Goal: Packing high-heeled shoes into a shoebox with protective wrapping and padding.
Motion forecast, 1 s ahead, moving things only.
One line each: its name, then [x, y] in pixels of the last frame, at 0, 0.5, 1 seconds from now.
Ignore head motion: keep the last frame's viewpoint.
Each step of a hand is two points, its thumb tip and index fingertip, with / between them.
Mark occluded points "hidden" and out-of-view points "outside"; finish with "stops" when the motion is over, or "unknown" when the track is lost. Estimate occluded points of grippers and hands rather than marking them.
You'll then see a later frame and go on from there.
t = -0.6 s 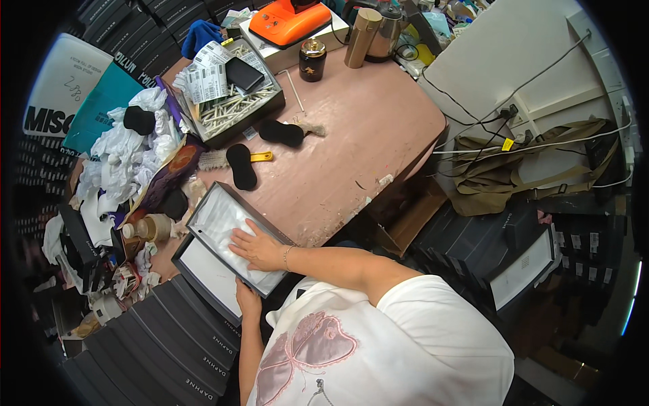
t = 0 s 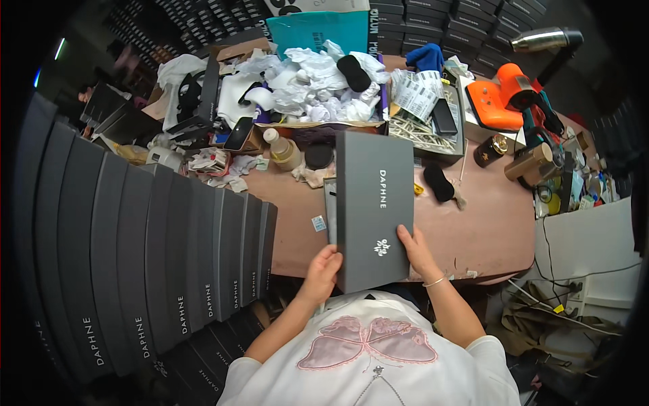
gray DAPHNE shoebox lid: [376, 211] [358, 227] [505, 237]
gray shoebox base with white wrapping: [333, 213] [353, 230] [480, 236]
left hand: [337, 254]/[346, 248] [337, 248]/[337, 250] [451, 283]/[450, 253]
right hand: [399, 226]/[396, 217] [374, 236]/[377, 230] [521, 260]/[517, 253]

